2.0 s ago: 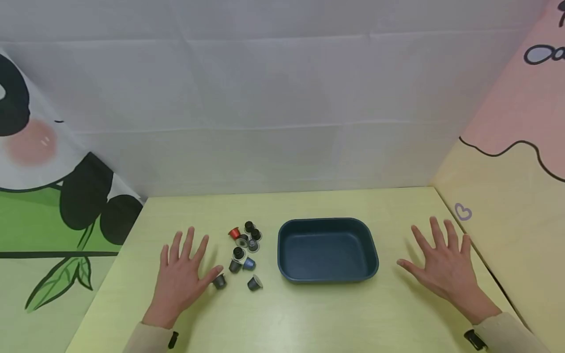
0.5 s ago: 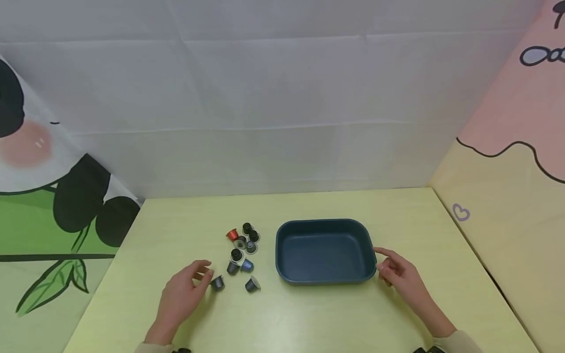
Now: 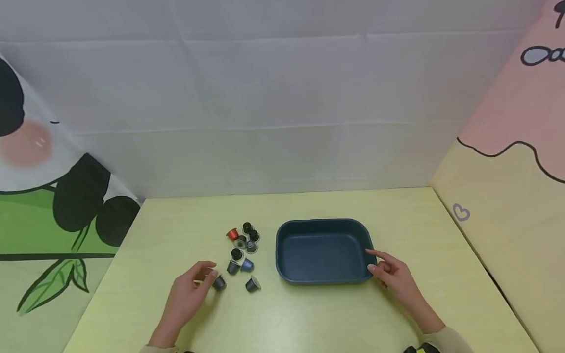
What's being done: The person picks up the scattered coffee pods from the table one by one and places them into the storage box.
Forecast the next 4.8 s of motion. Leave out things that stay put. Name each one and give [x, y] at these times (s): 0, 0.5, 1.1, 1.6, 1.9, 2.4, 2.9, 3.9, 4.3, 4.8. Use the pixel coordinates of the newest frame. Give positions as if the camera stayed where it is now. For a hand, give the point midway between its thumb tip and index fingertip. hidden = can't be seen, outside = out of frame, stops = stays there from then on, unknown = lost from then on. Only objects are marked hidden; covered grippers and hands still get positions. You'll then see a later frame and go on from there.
gray coffee pod: [252, 284] [252, 284] [252, 284] [254, 289] [254, 289] [254, 289] [258, 291] [266, 264] [275, 249] [289, 235]
left hand: [210, 266] [220, 268] [245, 280] [251, 285] [251, 286] [252, 287] [252, 290] [261, 264] [269, 249] [282, 234]
right hand: [360, 258] [355, 262] [355, 262] [356, 262] [355, 262] [355, 262] [355, 263] [355, 263] [352, 265] [351, 268]

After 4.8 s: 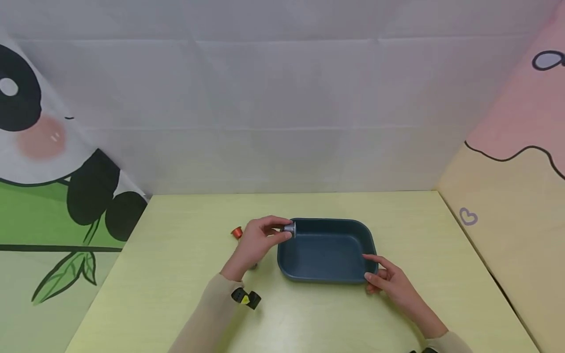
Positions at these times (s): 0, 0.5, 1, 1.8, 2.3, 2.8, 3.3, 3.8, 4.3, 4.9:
gray coffee pod: [290, 229] [310, 219] [331, 220] [345, 230] [350, 240] [349, 247] [349, 244] [349, 240] stops
left hand: [284, 229] [304, 218] [323, 218] [337, 231] [341, 240] [340, 247] [343, 244] [346, 229] [330, 219] [285, 225]

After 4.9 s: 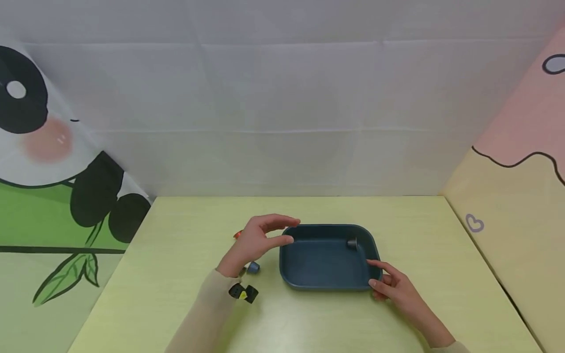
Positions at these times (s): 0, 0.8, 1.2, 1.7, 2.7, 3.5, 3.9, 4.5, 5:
gray coffee pod: [226, 286] [226, 286] [226, 286] [226, 286] [229, 287] [229, 284] [231, 282] [233, 275] [239, 266]
left hand: [287, 231] [233, 258] [222, 270] [220, 279] [225, 285] [225, 285] [227, 283] [229, 275] [234, 266]

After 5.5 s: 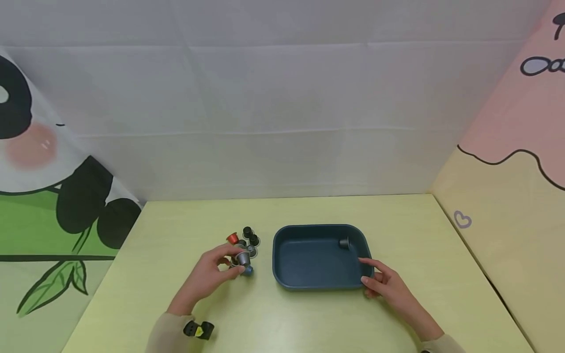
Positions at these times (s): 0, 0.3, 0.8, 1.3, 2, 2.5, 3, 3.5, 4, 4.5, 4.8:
gray coffee pod: [243, 259] [254, 251] [281, 238] [304, 228] [323, 225] [334, 229] [342, 242] [343, 250] [342, 252] [350, 257] [352, 260]
left hand: [239, 260] [250, 253] [276, 240] [298, 230] [316, 226] [327, 230] [332, 242] [335, 252] [333, 253] [342, 259] [342, 255]

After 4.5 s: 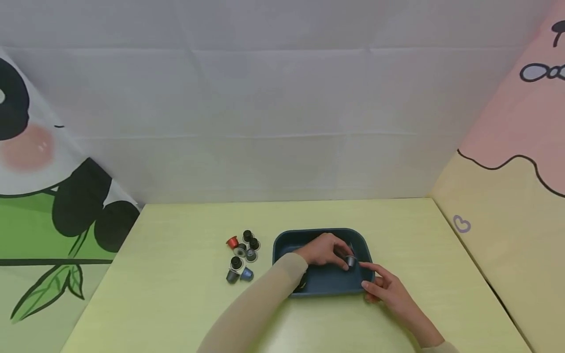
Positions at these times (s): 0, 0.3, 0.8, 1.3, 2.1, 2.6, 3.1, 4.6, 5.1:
left hand: [342, 262] [342, 259] [345, 242] [339, 222] [294, 223] [258, 237] [231, 254] [229, 280] [227, 278]

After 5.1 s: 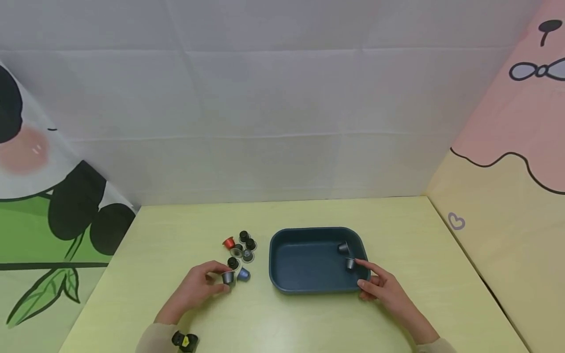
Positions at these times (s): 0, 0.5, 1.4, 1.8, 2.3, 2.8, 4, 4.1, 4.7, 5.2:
gray coffee pod: [228, 277] [232, 267] [255, 249] [268, 244] [289, 233] [311, 225] [330, 243] [329, 245] [331, 251] [333, 255]
left hand: [224, 279] [227, 268] [250, 251] [263, 246] [284, 236] [305, 227] [322, 246] [322, 247] [323, 254] [324, 256]

